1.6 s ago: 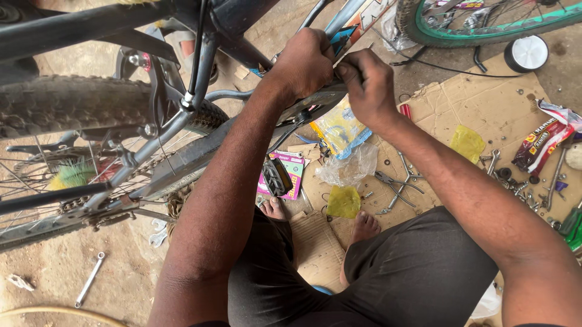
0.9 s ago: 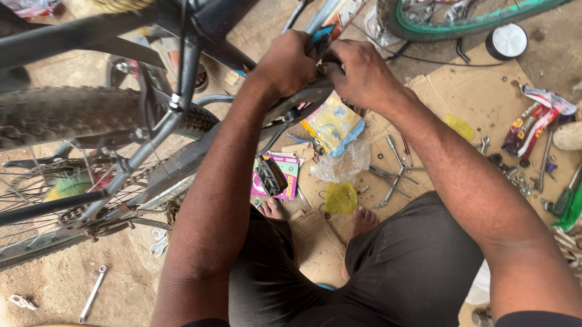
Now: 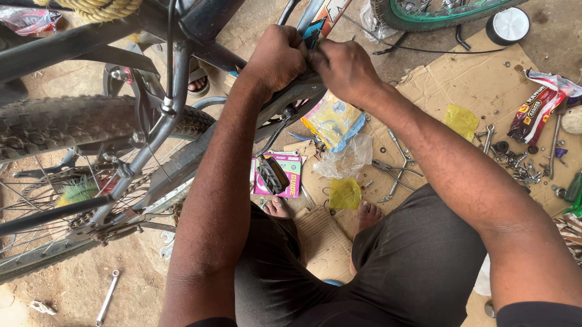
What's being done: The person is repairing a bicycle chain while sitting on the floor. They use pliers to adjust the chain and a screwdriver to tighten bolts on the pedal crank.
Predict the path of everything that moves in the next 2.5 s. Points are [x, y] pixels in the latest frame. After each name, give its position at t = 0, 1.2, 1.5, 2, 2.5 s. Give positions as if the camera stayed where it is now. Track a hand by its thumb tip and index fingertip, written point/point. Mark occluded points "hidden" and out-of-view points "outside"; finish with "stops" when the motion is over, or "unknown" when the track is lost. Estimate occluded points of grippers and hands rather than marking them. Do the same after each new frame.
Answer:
left hand: [301, 63]/[303, 59] [298, 64]/[299, 61] [299, 59]/[301, 57] [299, 78]/[289, 63] [292, 88]/[292, 71]

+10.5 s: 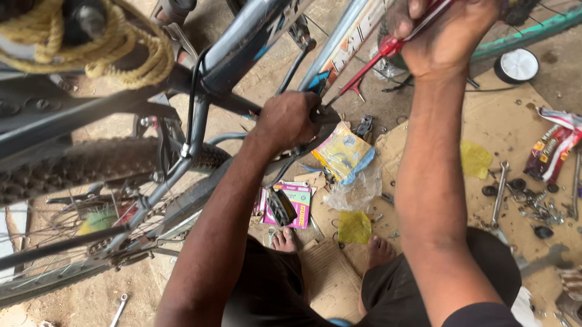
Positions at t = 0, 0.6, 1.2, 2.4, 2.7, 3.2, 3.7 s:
red-handled screwdriver: [380, 55] [381, 54] [375, 47] [356, 65] [373, 51] [346, 86] [379, 57]
left hand: [315, 123]/[314, 114] [310, 128]/[325, 103] [313, 127]/[324, 103] [308, 119]/[312, 111] [311, 115]/[316, 103] [317, 122]/[324, 103] [317, 130]/[326, 100]
right hand: outside outside/[433, 5] outside outside/[396, 6] outside/[411, 13] [389, 23]/[375, 31] outside/[428, 10]

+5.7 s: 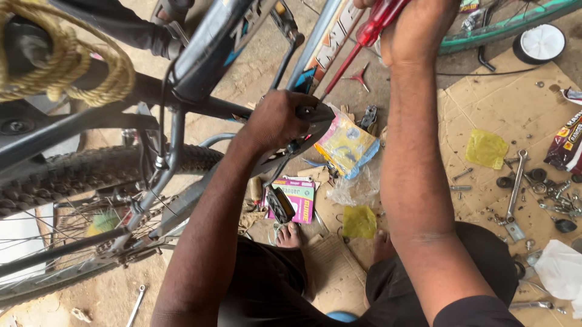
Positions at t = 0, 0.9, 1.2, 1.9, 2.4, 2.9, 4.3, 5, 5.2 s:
red-handled screwdriver: [361, 44] [364, 46] [364, 45] [364, 46] [361, 44] [363, 46] [358, 50] [350, 37] [360, 40]
left hand: [305, 127]/[316, 104] [307, 129]/[317, 103] [307, 128]/[317, 102] [307, 128]/[316, 102] [307, 130]/[317, 101] [304, 128]/[314, 97] [302, 125]/[309, 97] stops
right hand: outside outside/[399, 2] outside/[399, 4] outside outside outside outside outside outside

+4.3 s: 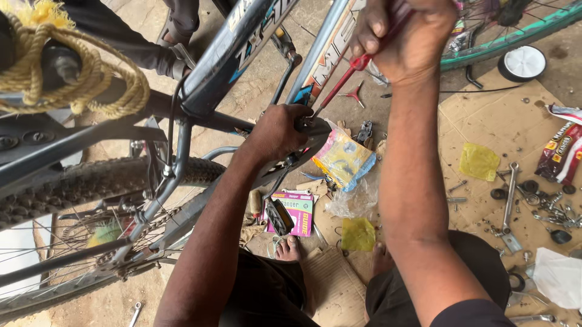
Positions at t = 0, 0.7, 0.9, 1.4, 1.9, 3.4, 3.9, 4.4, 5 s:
red-handled screwdriver: [356, 66] [349, 55] [358, 57] [346, 72] [389, 63] hidden [446, 191] [448, 208] [458, 226]
left hand: [304, 137]/[310, 111] [304, 138]/[309, 107] [303, 139]/[307, 108] [305, 135]/[307, 112] [301, 125]/[296, 116] unknown
right hand: outside/[388, 7] outside outside outside outside/[421, 10] [522, 162]/[522, 159] [445, 200]/[446, 198] [439, 197]/[442, 196] [456, 202]/[456, 199]

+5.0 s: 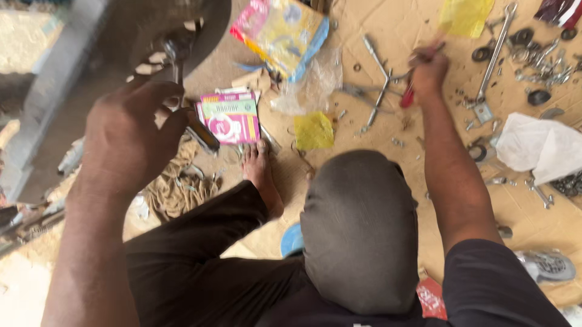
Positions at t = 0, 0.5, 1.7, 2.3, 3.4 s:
red-handled screwdriver: [412, 86] [428, 133] [467, 126] [365, 34] [120, 167]
left hand: [190, 102]/[188, 90] [367, 103]/[370, 90] [354, 116]/[348, 109] [141, 143]/[143, 134] [21, 168]/[27, 163]
right hand: [411, 57]/[411, 53] [421, 120]/[416, 118] [469, 106]/[475, 96] outside/[354, 4] [124, 184]/[121, 178]

